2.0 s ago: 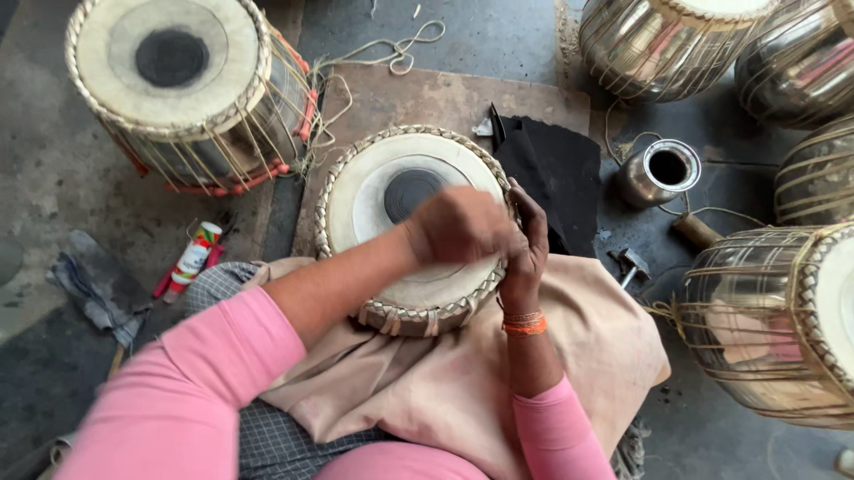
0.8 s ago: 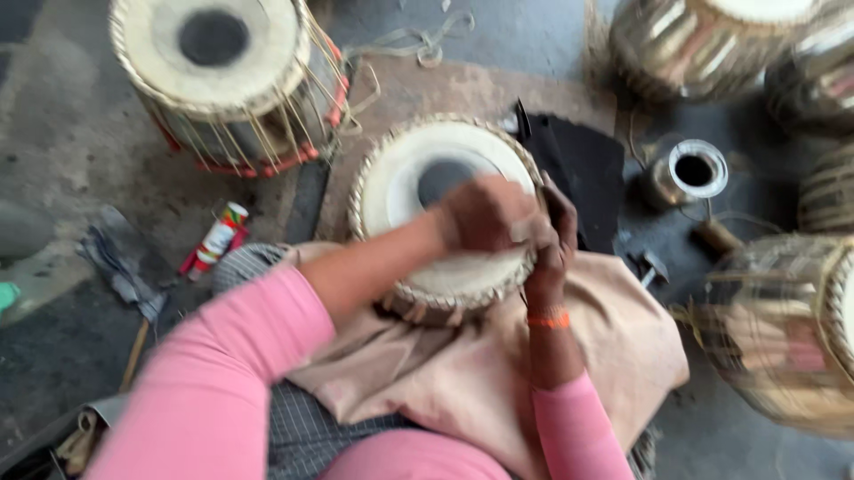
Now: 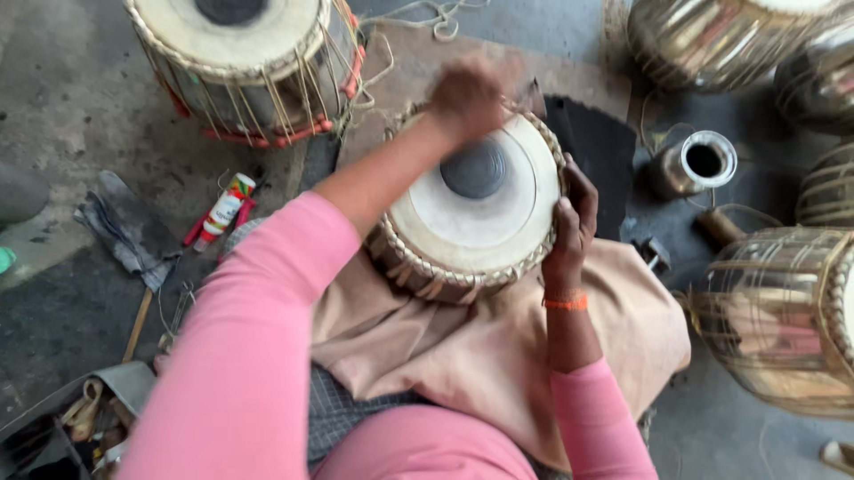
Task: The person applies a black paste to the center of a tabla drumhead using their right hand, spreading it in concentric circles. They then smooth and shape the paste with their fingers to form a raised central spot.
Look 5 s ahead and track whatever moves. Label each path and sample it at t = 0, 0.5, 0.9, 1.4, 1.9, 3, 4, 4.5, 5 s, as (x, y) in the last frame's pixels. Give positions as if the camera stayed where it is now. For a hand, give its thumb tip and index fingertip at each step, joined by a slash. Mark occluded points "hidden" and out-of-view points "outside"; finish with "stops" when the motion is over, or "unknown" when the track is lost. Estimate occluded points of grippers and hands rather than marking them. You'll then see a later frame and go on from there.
small pale rubbing stone: hidden hidden hidden (540, 238) (505, 144) hidden hidden hidden hidden
left hand: (501, 103)/(502, 94) (512, 129)/(510, 122) (499, 89)/(492, 87) (501, 164)/(504, 155) (445, 112)/(419, 60) (441, 136)/(437, 110) (453, 120)/(452, 98) (459, 119)/(455, 96) (453, 126)/(447, 100)
right hand: (562, 202)/(567, 167) (563, 205)/(570, 169) (562, 204)/(569, 168) (563, 203)/(570, 169) (490, 163)/(502, 148) (421, 231)/(424, 213) (427, 196)/(436, 184) (451, 163)/(463, 156) (477, 138)/(482, 123)

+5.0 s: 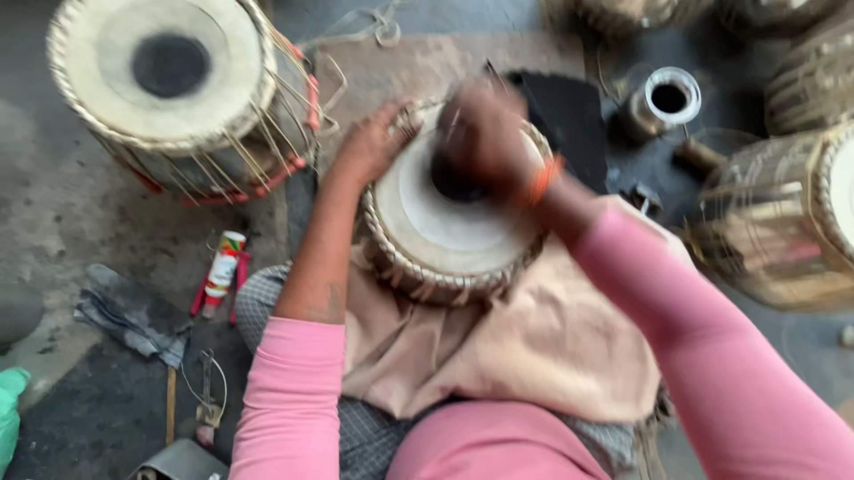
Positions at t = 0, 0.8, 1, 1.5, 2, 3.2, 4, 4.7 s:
left hand: (421, 126)/(407, 101) (418, 128)/(406, 104) (420, 126)/(407, 104) (415, 131)/(402, 107) (418, 132)/(401, 106) (407, 129)/(399, 107) (408, 139)/(399, 115) (384, 157)/(364, 130)
right hand: (449, 133)/(450, 118) (430, 214)/(435, 197) (439, 195)/(430, 175) (421, 189)/(421, 180) (426, 179)/(427, 169) (430, 141)/(434, 132) (415, 195)/(416, 184) (437, 146)/(439, 150)

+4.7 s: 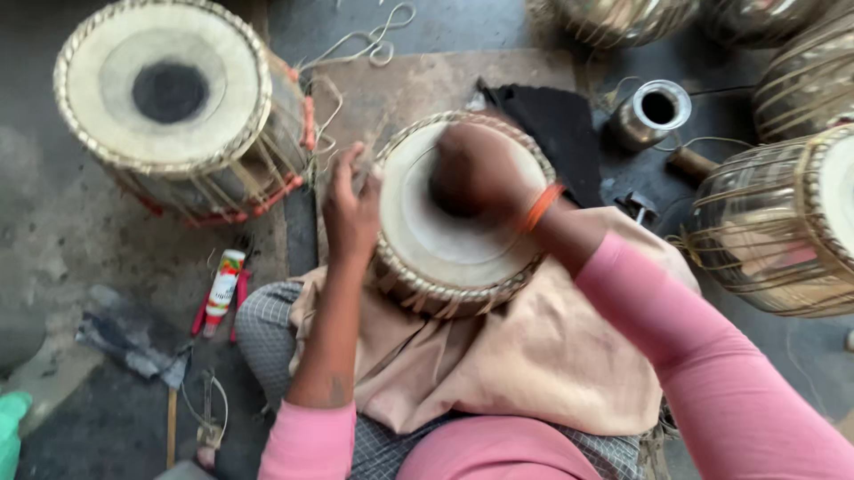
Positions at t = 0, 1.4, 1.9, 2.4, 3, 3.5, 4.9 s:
small wooden tabla with black center spot: (462, 213) (480, 201) (479, 196) (477, 193) (483, 197) (476, 200) (477, 203)
dark polishing stone: hidden hidden (457, 97) (439, 137) (451, 169) (462, 151) (479, 92)
left hand: (380, 173)/(360, 147) (425, 216)/(397, 171) (420, 204)/(396, 163) (414, 208)/(390, 163) (423, 215)/(399, 171) stops
right hand: (432, 161)/(434, 165) (447, 149)/(458, 139) (441, 117)/(446, 119) (439, 142)/(450, 137) (458, 138)/(463, 128) (475, 134)/(483, 131) (458, 157)/(461, 121)

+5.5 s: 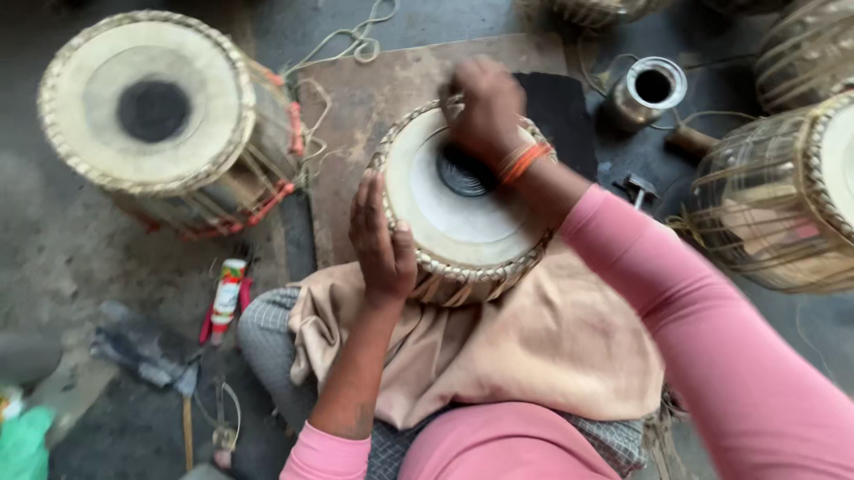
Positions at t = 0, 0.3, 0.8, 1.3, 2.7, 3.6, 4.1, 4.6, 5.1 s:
small wooden tabla with black center spot: (462, 203) (447, 209) (438, 208) (427, 212) (410, 202) (413, 203) (410, 204) (415, 203) (420, 200)
small pale rubbing stone: hidden (451, 124) (466, 155) (479, 183) hidden hidden hidden hidden hidden
dark polishing stone: (448, 104) (430, 121) (394, 156) hidden (479, 153) (486, 152) (487, 151) (494, 150) (498, 149)
left hand: (403, 219)/(380, 175) (382, 235)/(358, 191) (432, 211)/(407, 179) (439, 163)/(440, 147) (418, 153)/(417, 141) (384, 121)/(379, 120) (401, 124)/(394, 133) (424, 144)/(422, 143) (401, 124)/(391, 119)
right hand: (435, 108)/(445, 96) (427, 117)/(438, 101) (413, 195)/(400, 154) (499, 193)/(512, 156) (482, 171)/(471, 145) (492, 174)/(478, 150) (499, 176)/(483, 151) (503, 174)/(487, 149) (503, 171)/(488, 145)

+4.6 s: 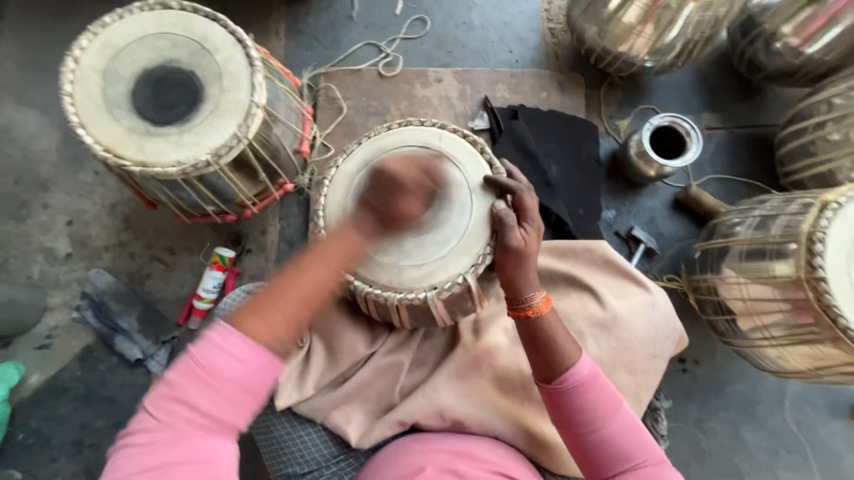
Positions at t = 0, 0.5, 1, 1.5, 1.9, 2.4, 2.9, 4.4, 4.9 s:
small wooden tabla with black center spot: (410, 223) (416, 220) (406, 219) (414, 221) (403, 217) (409, 223) (404, 221) (430, 240) (434, 242)
left hand: (429, 166)/(428, 164) (411, 142)/(402, 136) (433, 171)/(427, 173) (425, 164)/(425, 158) (434, 181)/(432, 181) (432, 170)/(438, 171) (459, 168)/(462, 156) (478, 200)/(478, 178) (446, 234)/(412, 184)
right hand: (501, 208)/(490, 181) (502, 204)/(492, 177) (499, 202)/(491, 178) (498, 203)/(491, 175) (492, 201)/(483, 175) (489, 205)/(480, 178) (502, 209)/(499, 172) (526, 243)/(528, 207) (451, 225)/(468, 212)

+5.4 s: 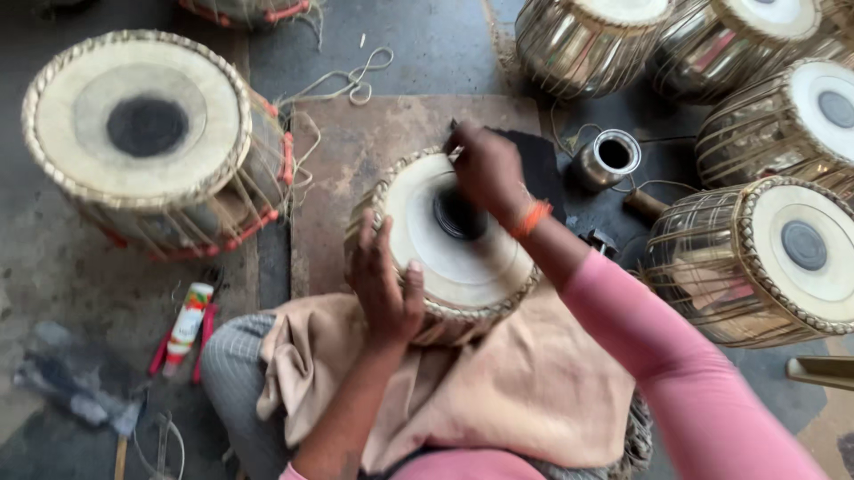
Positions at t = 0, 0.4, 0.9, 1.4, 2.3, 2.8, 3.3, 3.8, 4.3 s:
small wooden tabla with black center spot: (447, 244) (457, 237) (457, 237) (465, 231) (467, 229) (469, 232) (471, 230) (473, 228) (469, 234)
dark polishing stone: (454, 141) (435, 215) (471, 138) (450, 162) (460, 182) (478, 183) hidden hidden hidden
left hand: (412, 262)/(384, 219) (421, 267)/(384, 215) (427, 262)/(389, 212) (441, 262)/(401, 209) (456, 252)/(425, 203) (456, 250)/(417, 197) (460, 247)/(421, 192) (463, 248)/(424, 192) (456, 254)/(417, 199)
right hand: (441, 162)/(458, 155) (426, 214)/(435, 199) (463, 147)/(473, 132) (450, 172)/(449, 162) (465, 177)/(468, 178) (477, 181)/(479, 178) (486, 129)/(483, 132) (464, 174)/(461, 166) (475, 125)/(489, 146)

